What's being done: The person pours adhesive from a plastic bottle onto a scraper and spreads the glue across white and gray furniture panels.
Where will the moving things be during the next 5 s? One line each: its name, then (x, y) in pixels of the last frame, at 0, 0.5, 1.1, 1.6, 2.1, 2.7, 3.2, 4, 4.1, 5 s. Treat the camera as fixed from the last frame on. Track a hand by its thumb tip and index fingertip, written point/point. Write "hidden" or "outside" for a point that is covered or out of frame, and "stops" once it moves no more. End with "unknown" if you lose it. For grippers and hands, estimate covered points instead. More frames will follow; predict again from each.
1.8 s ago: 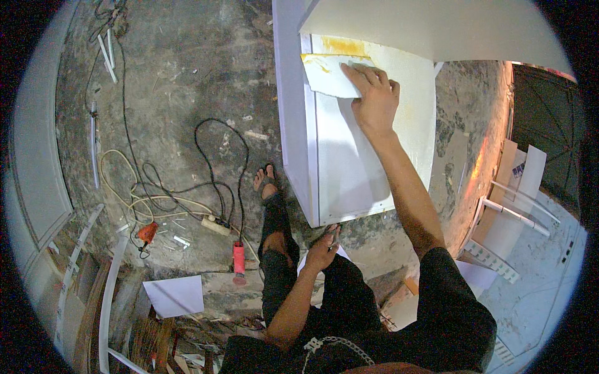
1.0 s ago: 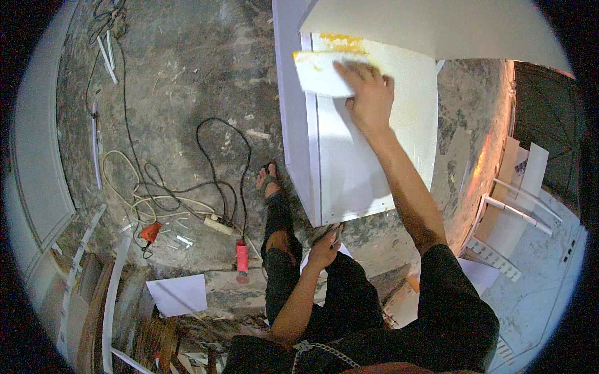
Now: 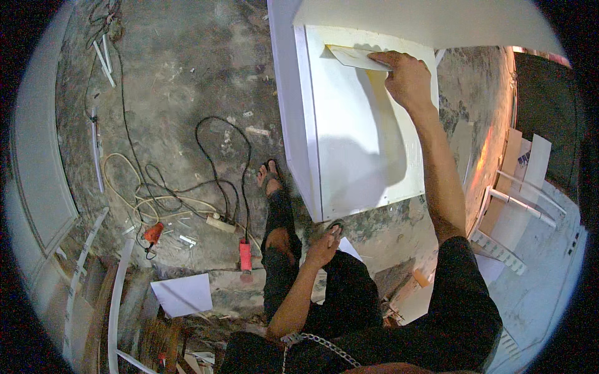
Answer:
white glue-stained scraper card: (358, 58) (375, 156) (370, 236) (314, 53) (309, 43) (318, 48) (316, 47) (319, 35) (320, 37) (344, 211)
left hand: (337, 241)/(332, 231) (345, 251)/(339, 242) (337, 252)/(331, 243) (329, 240)/(321, 230) (325, 236)/(318, 225) (325, 236)/(318, 224) (324, 234)/(316, 224) (323, 236)/(316, 225) (321, 237)/(314, 226) (323, 248)/(317, 237)
right hand: (390, 72)/(372, 56) (407, 174)/(392, 154) (390, 244)/(380, 231) (347, 75)/(329, 45) (342, 65)/(321, 37) (349, 67)/(331, 40) (347, 69)/(329, 43) (359, 48)/(336, 29) (363, 51)/(340, 34) (376, 224)/(361, 206)

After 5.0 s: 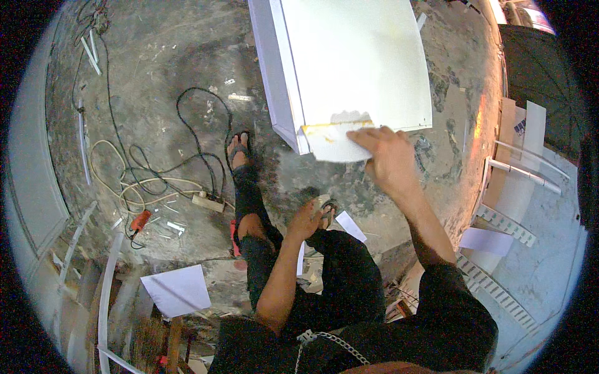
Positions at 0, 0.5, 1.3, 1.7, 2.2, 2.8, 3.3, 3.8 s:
white glue-stained scraper card: (338, 141) (325, 115) (280, 11) outside (290, 3) (301, 83) (313, 159) (363, 106)
left hand: (323, 212)/(315, 201) (320, 208)/(310, 199) (317, 195)/(306, 186) (318, 193)/(308, 185) (319, 197)/(310, 189) (322, 205)/(314, 195) (324, 208)/(314, 195) (318, 202)/(309, 189)
right hand: (378, 155)/(357, 132) (371, 137)/(339, 107) (315, 22)/(294, 1) outside (329, 6)/outside (350, 94)/(324, 76) (353, 171)/(329, 149) (397, 117)/(368, 97)

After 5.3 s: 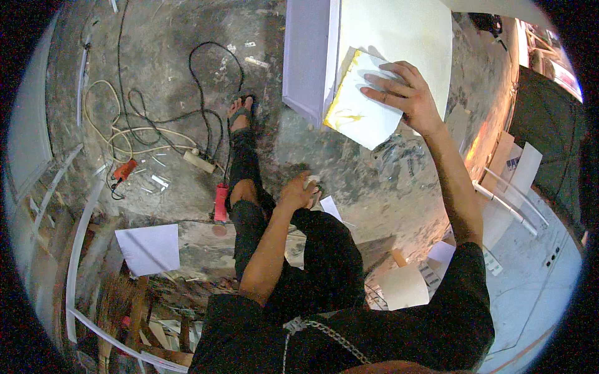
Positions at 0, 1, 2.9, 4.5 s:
white glue-stained scraper card: (363, 103) (358, 44) (338, 172) (358, 26)
left hand: (314, 184)/(305, 171) (341, 157)/(330, 153) (353, 173)/(342, 163) (346, 183)/(338, 177)
right hand: (386, 104)/(364, 88) (376, 38)/(358, 29) (374, 165)/(350, 157) (397, 46)/(384, 34)

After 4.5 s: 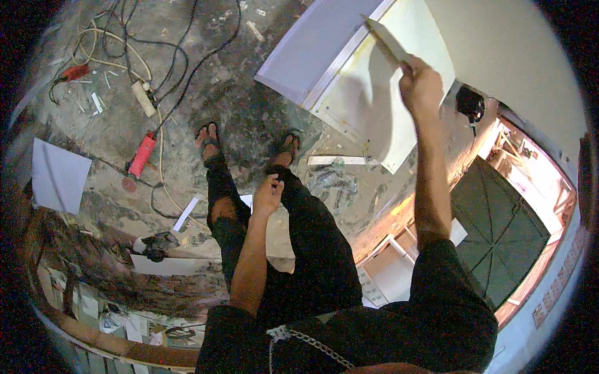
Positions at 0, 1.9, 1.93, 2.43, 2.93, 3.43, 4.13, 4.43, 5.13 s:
white glue-stained scraper card: (386, 39) (386, 190) (385, 191) (380, 202) (383, 198) (391, 40) (347, 97) (334, 119) (380, 102)
left hand: (282, 184)/(275, 176) (310, 144)/(294, 100) (309, 144)/(294, 100) (321, 126)/(322, 74) (295, 117)/(316, 91) (206, 190)/(199, 160) (163, 219)/(149, 199) (189, 208)/(175, 188) (245, 226)/(237, 210)
right hand: (409, 72)/(402, 57) (378, 207)/(381, 203) (377, 208)/(380, 204) (373, 219)/(375, 214) (377, 216)/(379, 209) (410, 77)/(405, 55) (370, 131)/(357, 106) (354, 156)/(342, 129) (395, 144)/(392, 121)

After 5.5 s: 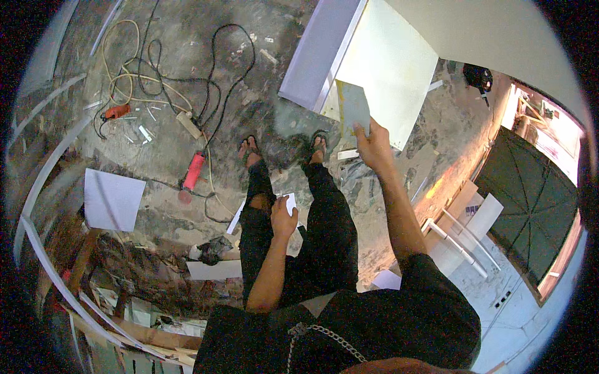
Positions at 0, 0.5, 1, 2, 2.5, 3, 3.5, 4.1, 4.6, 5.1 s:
white glue-stained scraper card: (354, 108) (333, 105) (346, 99) (324, 69) (341, 80) (334, 109) (355, 97) (335, 78) (372, 65) (386, 21)
left hand: (294, 209)/(286, 196) (292, 208)/(284, 196) (292, 208)/(284, 196) (291, 206)/(283, 194) (291, 206)/(283, 193) (291, 207)/(284, 196) (296, 209)/(287, 197) (291, 210)/(284, 198) (290, 206)/(281, 194) (307, 184)/(295, 177)
right hand: (355, 124)/(357, 116) (337, 134)/(338, 114) (360, 127)/(356, 106) (323, 96)/(326, 93) (350, 98)/(352, 95) (361, 112)/(338, 104) (379, 109)/(362, 93) (362, 97)/(353, 81) (399, 87)/(383, 64) (413, 28)/(395, 17)

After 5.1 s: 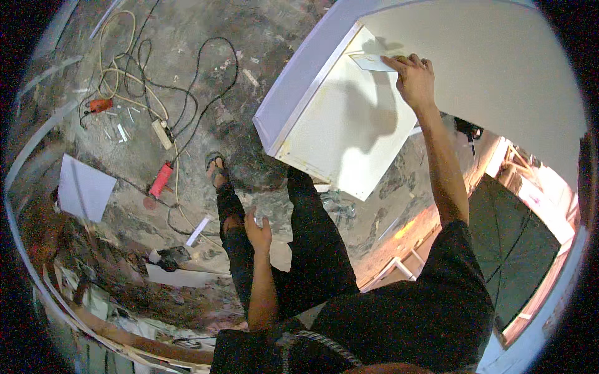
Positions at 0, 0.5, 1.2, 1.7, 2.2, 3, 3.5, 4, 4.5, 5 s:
white glue-stained scraper card: (373, 62) (380, 52) (370, 56) (384, 88) (396, 56) (370, 41) (381, 41) (378, 43) (373, 62) (364, 100)
left hand: (264, 219)/(253, 209) (289, 215)/(277, 206) (286, 210)/(274, 201) (290, 208)/(278, 200) (295, 207)/(284, 197) (280, 209)/(268, 200) (272, 208)/(260, 200) (275, 208)/(263, 200) (281, 207)/(270, 198) (288, 207)/(278, 197)
right hand: (403, 74)/(385, 59) (388, 47)/(391, 26) (380, 55)/(378, 46) (393, 89)/(390, 62) (405, 56)/(409, 34) (380, 40)/(391, 34) (388, 39)/(397, 33) (389, 39)/(389, 35) (382, 58)/(377, 47) (372, 102)/(372, 68)

